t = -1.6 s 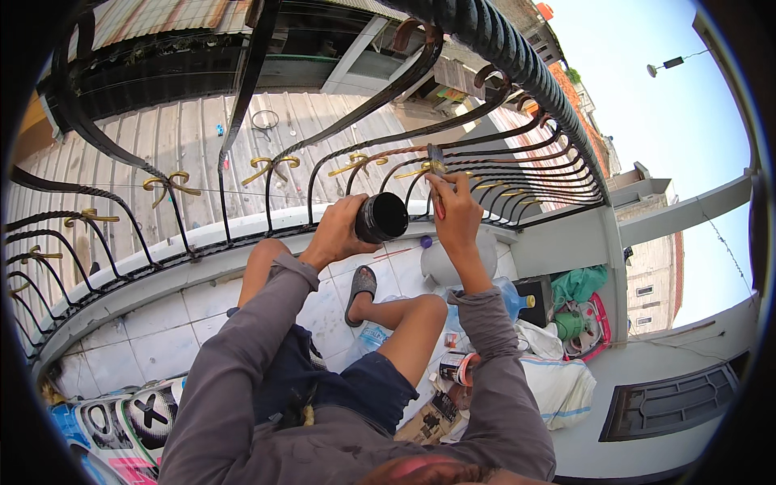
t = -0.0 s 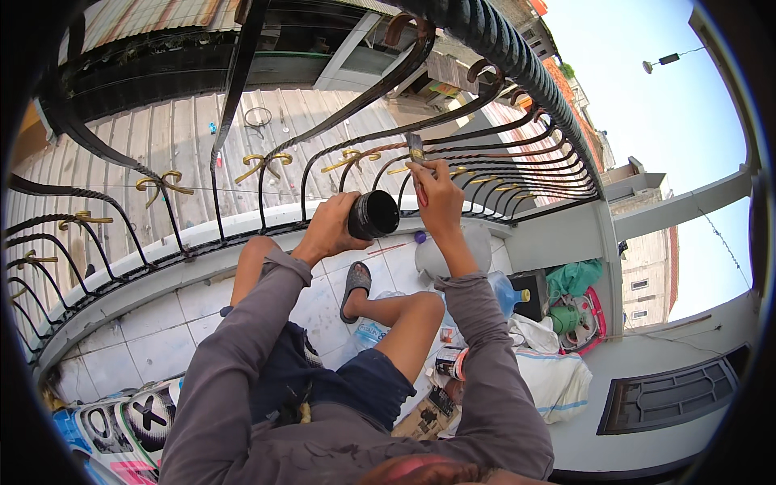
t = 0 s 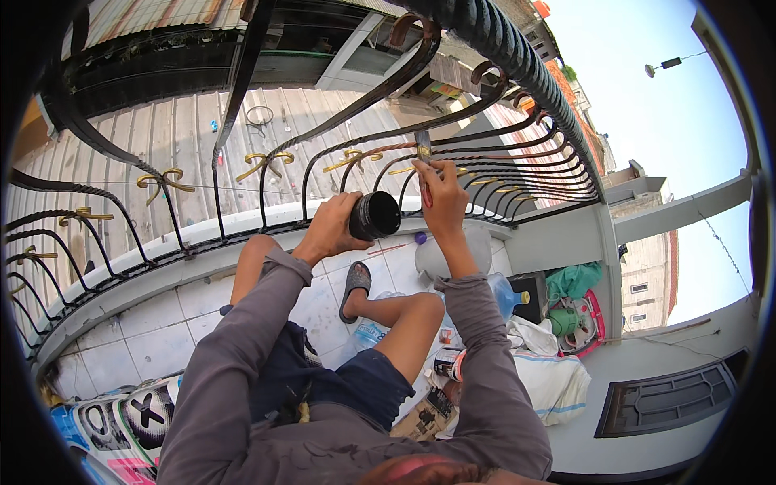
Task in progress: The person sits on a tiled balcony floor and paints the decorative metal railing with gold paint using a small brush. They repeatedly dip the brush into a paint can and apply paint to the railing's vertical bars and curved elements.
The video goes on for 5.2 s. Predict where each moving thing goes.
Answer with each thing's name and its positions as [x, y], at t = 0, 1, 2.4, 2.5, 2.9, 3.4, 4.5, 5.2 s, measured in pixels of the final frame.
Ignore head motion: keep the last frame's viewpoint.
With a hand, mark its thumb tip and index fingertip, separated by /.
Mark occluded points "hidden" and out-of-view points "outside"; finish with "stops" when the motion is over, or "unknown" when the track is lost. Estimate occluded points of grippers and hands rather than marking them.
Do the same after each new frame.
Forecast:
black paint can: [375, 215] [368, 210] [353, 219] [354, 220] [350, 217] [342, 212] [338, 214] [337, 216]
small paintbrush: [424, 165] [423, 166] [414, 171] [405, 174] [404, 186] [398, 176] [391, 166] [404, 169]
left hand: [368, 244]/[361, 195] [362, 239]/[354, 190] [349, 250]/[346, 198] [351, 250]/[348, 199] [351, 247]/[349, 199] [345, 244]/[344, 198] [342, 246]/[340, 204] [342, 248]/[340, 207]
right hand: [422, 180]/[414, 164] [417, 177]/[413, 165] [405, 176]/[407, 168] [400, 176]/[402, 167] [399, 176]/[402, 167] [391, 175]/[395, 166] [387, 171]/[388, 164] [397, 168]/[401, 163]

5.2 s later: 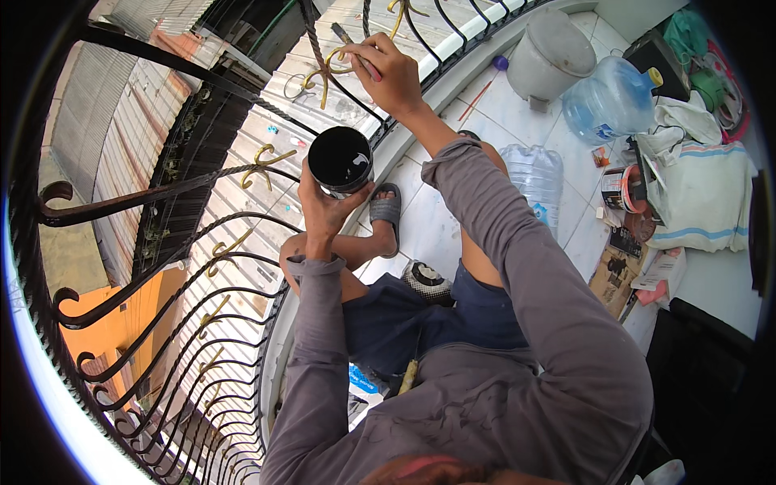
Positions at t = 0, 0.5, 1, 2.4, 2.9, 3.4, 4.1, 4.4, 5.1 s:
black paint can: [339, 162] [347, 162] [348, 162] [356, 159] [333, 151] [337, 144] [344, 141] [360, 155] [354, 153]
small paintbrush: [356, 52] [349, 58] [370, 42] [373, 67] [350, 52] [336, 41] [323, 29] [322, 33] [328, 53]
left hand: [372, 185]/[334, 151] [378, 185]/[342, 148] [379, 185]/[342, 148] [380, 188]/[334, 142] [363, 181]/[310, 141] [363, 174]/[311, 135] [372, 173]/[316, 133] [381, 186]/[333, 144] [377, 187]/[327, 142]
right hand: [349, 59]/[344, 52] [346, 62]/[339, 54] [363, 47]/[359, 37] [372, 69]/[363, 59] [335, 57]/[339, 46] [324, 53]/[331, 42] [356, 56]/[348, 47] [344, 74]/[341, 62] [344, 85]/[340, 77]

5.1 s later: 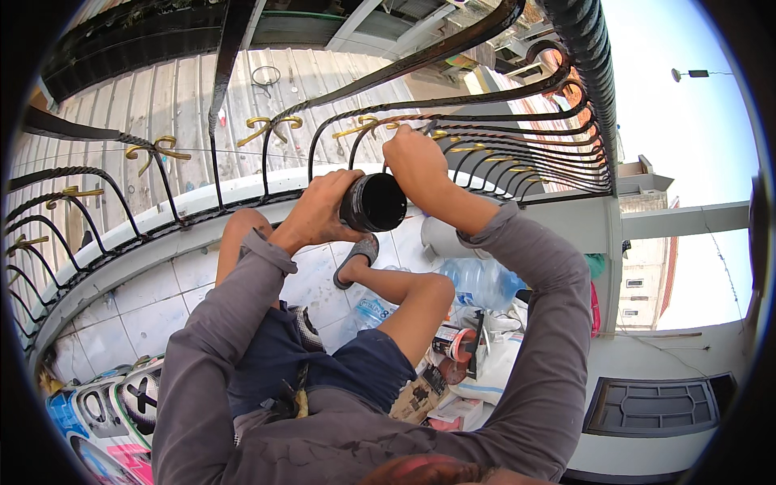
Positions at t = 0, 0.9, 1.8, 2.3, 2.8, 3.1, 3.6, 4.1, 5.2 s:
black paint can: [373, 202] [372, 206] [343, 186] [341, 184] [338, 182] [327, 172] [170, 251] [145, 376] [124, 331]
small paintbrush: [420, 132] [419, 144] [413, 149] [417, 139] [416, 153] [419, 161] [389, 196] [337, 278] [321, 280]
left hand: [363, 235]/[364, 177] [364, 239]/[365, 179] [340, 225]/[336, 163] [337, 222]/[333, 160] [337, 222]/[332, 159] [333, 210]/[323, 149] [217, 285]/[152, 235] [163, 366]/[132, 362] [146, 328]/[111, 316]
right hand: [402, 156]/[404, 150] [399, 171]/[408, 163] [412, 161]/[411, 159] [414, 155]/[412, 152] [417, 153]/[416, 152] [425, 158]/[419, 157] [401, 200]/[395, 195] [321, 285]/[330, 279] [304, 298]/[312, 286]

